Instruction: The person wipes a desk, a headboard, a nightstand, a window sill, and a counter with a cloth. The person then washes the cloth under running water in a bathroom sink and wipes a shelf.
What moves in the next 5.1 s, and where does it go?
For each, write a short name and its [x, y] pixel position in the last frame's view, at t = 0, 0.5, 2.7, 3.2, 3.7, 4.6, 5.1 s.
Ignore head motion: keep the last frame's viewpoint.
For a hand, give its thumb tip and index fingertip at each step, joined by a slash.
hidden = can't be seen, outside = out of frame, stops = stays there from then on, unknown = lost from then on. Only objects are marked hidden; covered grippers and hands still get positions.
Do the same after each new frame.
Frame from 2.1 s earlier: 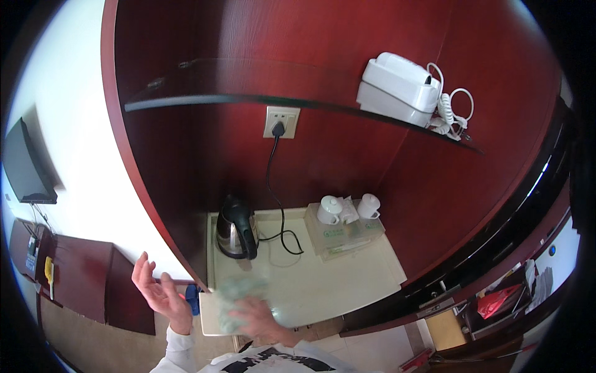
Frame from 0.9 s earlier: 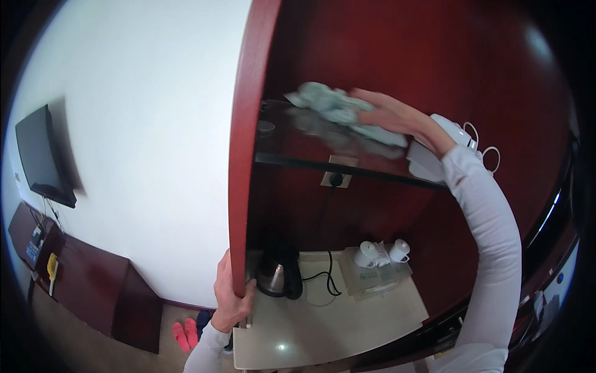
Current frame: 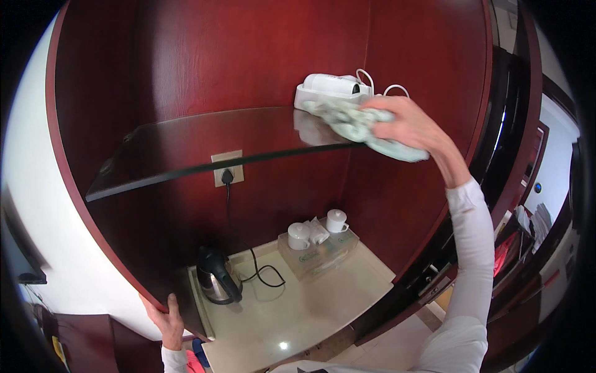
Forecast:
light green cloth: [365, 127] [383, 107] hidden [381, 260] [289, 322] [233, 351] [231, 350]
left hand: [171, 296]/[144, 281] [172, 179]/[160, 63] unknown
right hand: [376, 128]/[362, 111] [377, 95]/[377, 84] [383, 115]/[365, 103] [390, 264]/[385, 252] [294, 340]/[286, 330] [241, 366]/[232, 354] [241, 363]/[233, 352]

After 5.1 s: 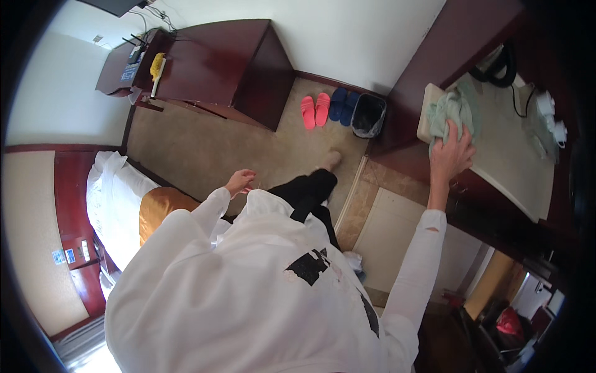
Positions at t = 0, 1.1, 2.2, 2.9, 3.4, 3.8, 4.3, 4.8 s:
light green cloth: [451, 117] [450, 146] [284, 74] [287, 67] [254, 68] [248, 74] [277, 133] [253, 117]
left hand: [253, 177]/[256, 175] [239, 105]/[242, 101] [247, 44]/[253, 34] [247, 43]/[250, 34] [246, 42]/[248, 35] [249, 40]/[251, 32] [241, 46]/[246, 36] [247, 40]/[251, 31]
right hand: [443, 138]/[450, 122] [436, 158]/[453, 151] [285, 75]/[286, 78] [285, 71]/[291, 67] [255, 70]/[256, 67] [240, 79]/[251, 77] [269, 131]/[269, 130] [252, 115]/[255, 120]

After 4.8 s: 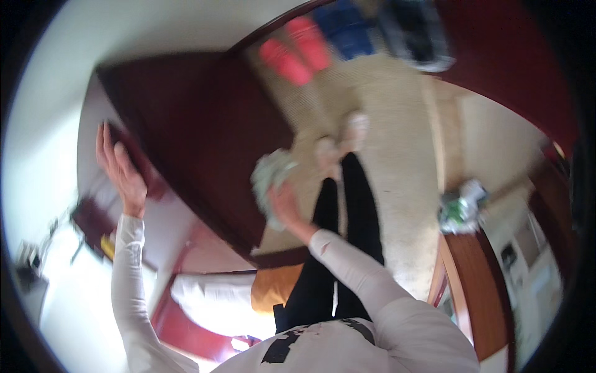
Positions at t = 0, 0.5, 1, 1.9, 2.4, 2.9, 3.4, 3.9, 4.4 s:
light green cloth: [273, 182] [386, 239] [502, 270] [534, 266] [535, 278] [549, 258] [530, 276] [558, 252] [560, 235]
left hand: [123, 142]/[109, 120] [266, 150]/[269, 117] [470, 173]/[463, 161] [573, 182]/[572, 176] unknown
right hand: [271, 185]/[276, 179] [411, 243]/[396, 233] [514, 278]/[517, 263] [532, 280]/[536, 274] [535, 285]/[537, 284] [552, 259]/[548, 259] [532, 277]/[529, 279] [559, 252]/[558, 251] [561, 235]/[563, 236]

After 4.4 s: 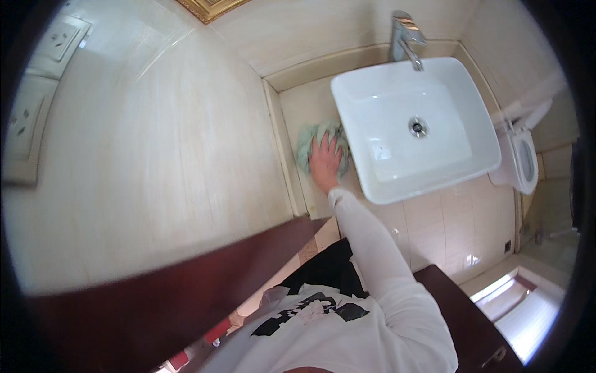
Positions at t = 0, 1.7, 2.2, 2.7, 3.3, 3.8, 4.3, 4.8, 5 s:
light green cloth: [321, 149] [439, 132] [439, 132] [407, 122] [447, 96] [421, 111] [422, 115] [408, 107] [401, 118]
left hand: [160, 307]/[109, 305] [340, 347]/[305, 339] [347, 209]/[337, 192] [384, 127]/[401, 133] [381, 89]/[394, 86] [392, 96]/[371, 94] [402, 112]/[406, 103] [366, 110]/[372, 113] [371, 122]/[373, 124]
right hand: [314, 155]/[319, 136] [403, 38]/[394, 43] [421, 50]/[417, 58] [407, 134]/[403, 121] [444, 118]/[444, 112] [407, 115]/[411, 96] [403, 108]/[408, 112] [429, 88]/[429, 99] [402, 136]/[403, 139]

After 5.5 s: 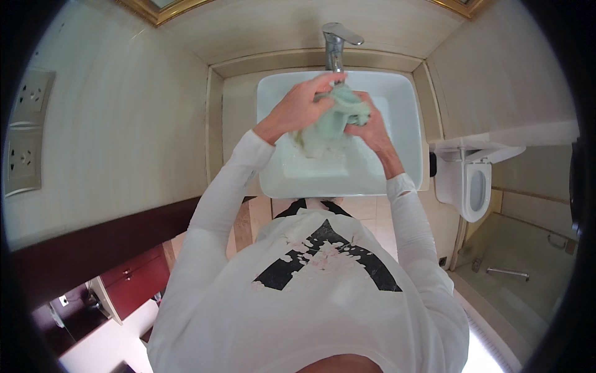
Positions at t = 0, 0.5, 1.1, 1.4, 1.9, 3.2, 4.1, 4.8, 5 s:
light green cloth: [335, 114] [318, 135] [326, 138] [327, 129] [329, 136] [328, 126] [308, 114] [311, 144] [325, 149]
left hand: [334, 107]/[340, 77] [307, 125]/[319, 132] [317, 130]/[323, 127] [309, 119]/[322, 120] [322, 122]/[328, 121] [309, 110]/[308, 107] [258, 165]/[259, 158] [260, 157]/[263, 155] [258, 157]/[262, 158]
right hand: [341, 126]/[348, 97] [309, 136]/[323, 125] [335, 115]/[340, 122] [343, 125]/[342, 125] [332, 121]/[335, 117] [342, 111]/[333, 107] [275, 124]/[282, 110] [329, 180]/[323, 166] [367, 183]/[357, 173]

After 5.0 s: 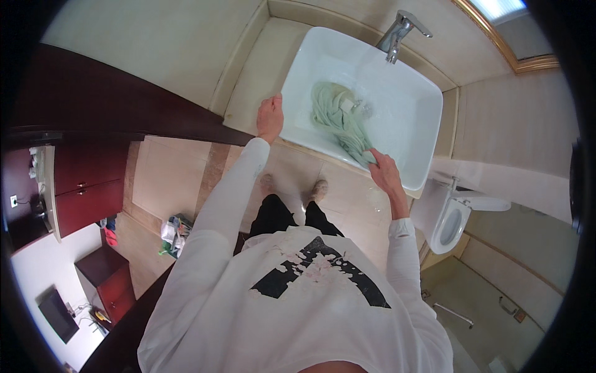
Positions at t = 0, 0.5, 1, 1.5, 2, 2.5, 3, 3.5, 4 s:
light green cloth: [341, 119] [368, 144] [389, 122] [390, 125] [393, 123] [390, 124] [385, 133] [385, 133] [381, 112]
right hand: [374, 164]/[366, 151] [413, 169]/[408, 168] [425, 105]/[423, 105] [429, 137]/[423, 135] [435, 117]/[429, 111] [437, 112]/[431, 105] [435, 111]/[444, 106] [420, 100]/[430, 90] [386, 65]/[387, 57]

